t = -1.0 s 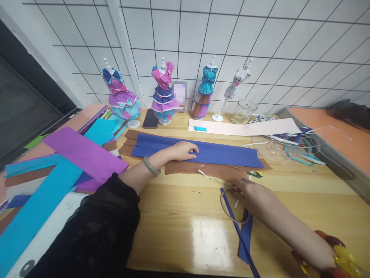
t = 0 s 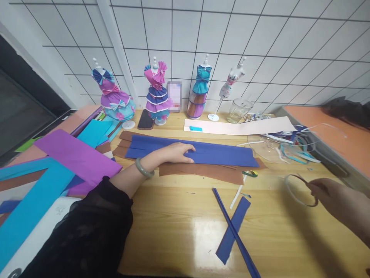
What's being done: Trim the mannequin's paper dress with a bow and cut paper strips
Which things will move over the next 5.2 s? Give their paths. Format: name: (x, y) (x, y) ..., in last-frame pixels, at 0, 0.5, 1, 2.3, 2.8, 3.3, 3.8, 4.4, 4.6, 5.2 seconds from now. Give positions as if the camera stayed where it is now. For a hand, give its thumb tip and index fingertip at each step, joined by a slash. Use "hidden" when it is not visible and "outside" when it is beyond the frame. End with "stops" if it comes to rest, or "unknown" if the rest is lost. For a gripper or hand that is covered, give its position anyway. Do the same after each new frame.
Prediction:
short navy paper offcut: (234, 230) (234, 230) (225, 215) (212, 192) stops
white tape backing strip: (238, 193) (238, 193) (238, 193) (242, 183) (301, 128) (214, 154) (198, 137) (209, 143) (210, 135) (202, 138)
long navy paper sheet: (194, 152) (194, 151) (188, 141) (181, 136) stops
long brown paper sheet: (198, 171) (202, 167) (200, 155) (165, 154) stops
left hand: (194, 163)/(197, 151) (198, 167)/(205, 160) (193, 152)/(196, 147) unknown
right hand: (304, 189)/(307, 190) (280, 194)/(275, 189) (245, 201)/(235, 196) (259, 147)/(258, 143) (338, 99)/(336, 83) (203, 117)/(194, 101) (214, 138)/(209, 131) (212, 141)/(211, 134) (211, 140)/(209, 136) (210, 147)/(209, 156)

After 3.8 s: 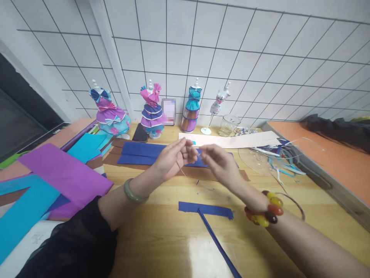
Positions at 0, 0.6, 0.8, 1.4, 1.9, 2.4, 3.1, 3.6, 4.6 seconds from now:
white tape backing strip: (188, 158) (198, 164) (200, 155) (192, 158) (192, 153) (193, 156) (193, 158) (193, 161) (189, 174)
left hand: (187, 140)/(192, 146) (203, 168)/(203, 178) (199, 159)/(199, 168) (195, 156)/(197, 162) (195, 154)/(201, 159) (196, 155)/(203, 150) (193, 166)/(195, 167) (193, 167)/(194, 167) (200, 161)/(198, 159)
right hand: (205, 154)/(200, 147) (203, 157)/(203, 150) (203, 156)/(201, 151) (202, 163)/(202, 171) (199, 161)/(194, 165) (193, 169)/(192, 177) (197, 169)/(194, 166) (195, 169)/(196, 172) (192, 175)/(191, 176)

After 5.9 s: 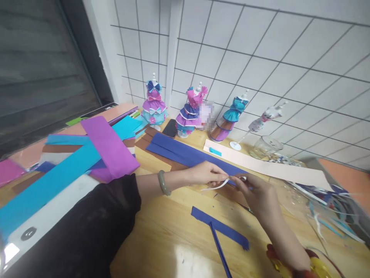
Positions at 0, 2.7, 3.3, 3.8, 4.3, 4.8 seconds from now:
long pale pink paper sheet: (265, 168) hidden (286, 198) (286, 213) (253, 225) (272, 252)
small teal paper scrap: (216, 152) hidden (230, 191) (226, 179) (221, 175) (223, 176)
left hand: (231, 177)/(227, 186) (220, 172)/(222, 162) (223, 186)/(225, 188) (223, 176)/(225, 178) (220, 171)/(222, 172) (224, 174)/(224, 173)

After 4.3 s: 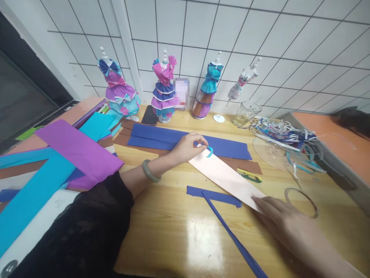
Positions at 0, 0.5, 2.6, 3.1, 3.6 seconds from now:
narrow navy paper strip: (232, 236) (213, 220) (258, 138) stops
long pale pink paper sheet: (243, 188) (260, 206) (259, 206) (260, 209) (260, 195)
left hand: (206, 147)/(208, 148) (210, 150)/(210, 149) (204, 166)/(215, 156) (203, 165)/(215, 155) (199, 156)/(201, 154)
right hand: (260, 211)/(254, 203) (225, 222)/(225, 228) unknown

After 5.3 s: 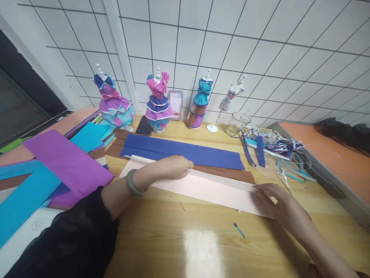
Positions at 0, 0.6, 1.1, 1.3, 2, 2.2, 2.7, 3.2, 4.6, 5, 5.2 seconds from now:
long pale pink paper sheet: (199, 187) (199, 185) (200, 186) (205, 188) (205, 152) (200, 156) (192, 179) (193, 178) (194, 179) (196, 182) (195, 183)
left hand: (187, 170)/(186, 175) (183, 172)/(184, 168) (182, 173)/(184, 168) (181, 173)/(183, 169) (176, 143)/(173, 145) (174, 153)/(170, 159) (171, 185)/(169, 186) (173, 191)/(173, 190) (173, 181)/(168, 181) (175, 190)/(172, 186) (175, 191)/(172, 186)
right hand: (260, 195)/(255, 191) (254, 191)/(250, 185) (263, 197)/(259, 194) (269, 198)/(266, 191) (276, 174)/(273, 169) (269, 177)/(264, 174) (264, 213)/(257, 207) (267, 215)/(259, 208) (265, 197)/(260, 194) (268, 200)/(266, 191) (268, 199)/(267, 189)

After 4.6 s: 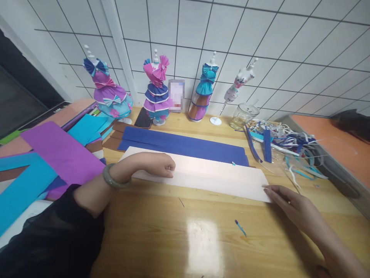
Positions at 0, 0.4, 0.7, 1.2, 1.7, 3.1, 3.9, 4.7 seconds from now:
long pale pink paper sheet: (194, 174) (197, 177) (196, 178) (196, 178) (194, 179) (197, 186) stops
left hand: (171, 176)/(167, 176) (174, 186)/(171, 181) (174, 186)/(171, 181) (172, 188)/(170, 180) (171, 188)/(171, 179) (150, 185)/(154, 175) (128, 179)/(130, 170) (189, 181)/(194, 163)
right hand: (269, 194)/(264, 190) (273, 198)/(271, 187) stops

